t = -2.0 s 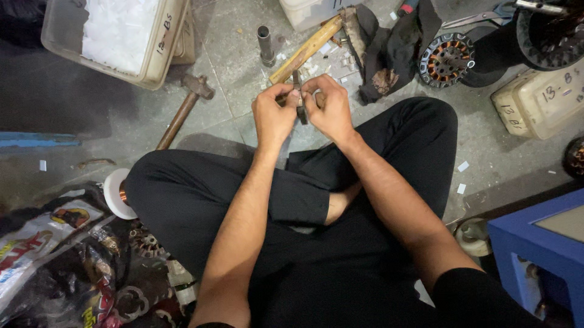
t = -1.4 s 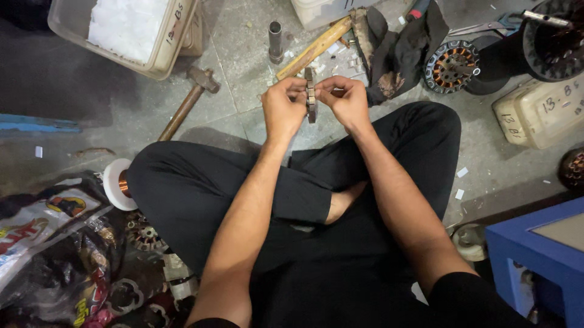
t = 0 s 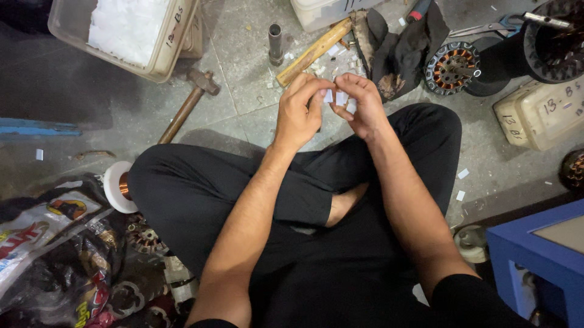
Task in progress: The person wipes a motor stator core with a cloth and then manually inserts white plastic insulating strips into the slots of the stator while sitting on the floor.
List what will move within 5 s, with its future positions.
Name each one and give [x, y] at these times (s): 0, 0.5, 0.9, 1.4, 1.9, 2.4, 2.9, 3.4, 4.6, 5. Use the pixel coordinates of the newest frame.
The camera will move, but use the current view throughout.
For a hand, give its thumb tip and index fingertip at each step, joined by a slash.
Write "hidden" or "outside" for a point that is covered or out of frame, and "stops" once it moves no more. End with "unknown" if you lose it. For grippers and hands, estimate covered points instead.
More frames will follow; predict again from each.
bunch of small white insulating strips: [346, 102] [352, 87] [355, 90] [356, 93] hidden hidden hidden hidden [355, 99] hidden
small white insulating strip: [328, 96] [330, 91] [329, 89] [327, 93] [320, 92] [311, 104] hidden hidden hidden hidden
small white insulating strip: hidden hidden hidden hidden hidden hidden hidden hidden [329, 96] [329, 83]
left hand: [323, 89]/[329, 84] [327, 90]/[325, 80] [327, 88]/[324, 85] [324, 94]/[320, 95] [306, 99]/[302, 90] [303, 103]/[301, 93] [302, 99]/[304, 90] [310, 96]/[311, 80] [326, 96]/[323, 92] [323, 97]/[318, 77]
right hand: [344, 76]/[336, 87] [336, 89]/[336, 88] [335, 88]/[338, 86] [331, 96]/[332, 89] [325, 95]/[327, 87] [319, 105]/[318, 101] [318, 104]/[318, 100] [344, 74]/[324, 81] [331, 95]/[335, 92] [334, 89]/[334, 80]

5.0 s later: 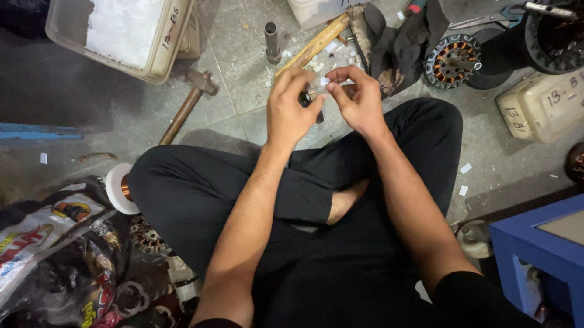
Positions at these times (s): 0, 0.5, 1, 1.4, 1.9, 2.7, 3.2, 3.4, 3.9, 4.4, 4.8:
dark round slotted stator core: [309, 97] [293, 109] [304, 99] [305, 99] [309, 100] [313, 103] [313, 104] [313, 104] [311, 102] [300, 107] [299, 104]
small white insulating strip: [324, 81] [298, 96] hidden hidden hidden hidden hidden hidden hidden hidden hidden
small white insulating strip: hidden hidden hidden hidden hidden [320, 86] [318, 87] [321, 88] [317, 93] [309, 92] [300, 99]
left hand: [317, 96]/[311, 76] [286, 90]/[282, 90] [298, 91]/[295, 90] [293, 92]/[295, 86] [300, 96]/[300, 83] [316, 86]/[315, 80] [313, 87]/[314, 79] [316, 87]/[314, 82] [315, 94]/[310, 96] [299, 94]/[286, 84] [294, 91]/[288, 93]
right hand: [329, 87]/[328, 78] [303, 101]/[303, 92] [312, 94]/[311, 89] [311, 95]/[313, 91] [320, 83]/[318, 80] [336, 73]/[321, 68] [326, 86]/[326, 81] [327, 85]/[329, 79] [322, 96]/[321, 89] [316, 96]/[316, 87] [305, 101]/[305, 94]

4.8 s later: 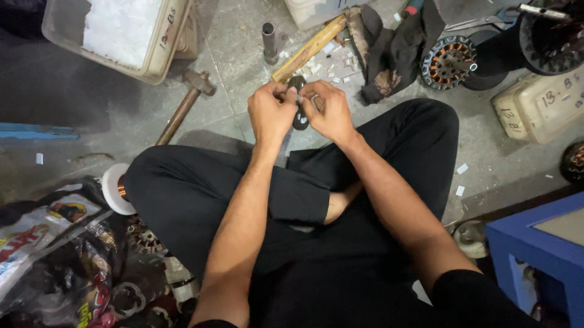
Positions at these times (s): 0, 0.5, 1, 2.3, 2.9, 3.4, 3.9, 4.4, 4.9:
small white insulating strip: hidden hidden hidden [315, 90] [321, 88] [322, 90] [320, 85] [302, 92] hidden
left hand: [293, 89]/[287, 92] [296, 90]/[296, 86] [298, 95]/[301, 85] [311, 84]/[311, 81] [320, 88]/[317, 85] [317, 89]/[315, 87] [317, 95]/[314, 87] [290, 87]/[285, 88] [301, 89]/[299, 88]
right hand: [304, 99]/[304, 92] [311, 97]/[312, 87] [313, 96]/[313, 90] [327, 87]/[323, 75] [329, 84]/[332, 83] [328, 89]/[331, 84] [327, 90]/[326, 81] [307, 95]/[307, 87] [313, 92]/[313, 89]

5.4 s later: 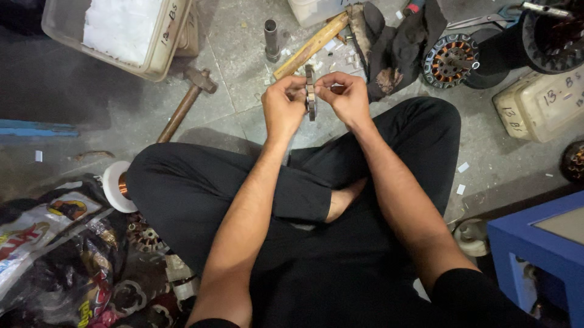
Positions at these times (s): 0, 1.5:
left hand: [304, 90]/[306, 81] [318, 84]/[317, 76]

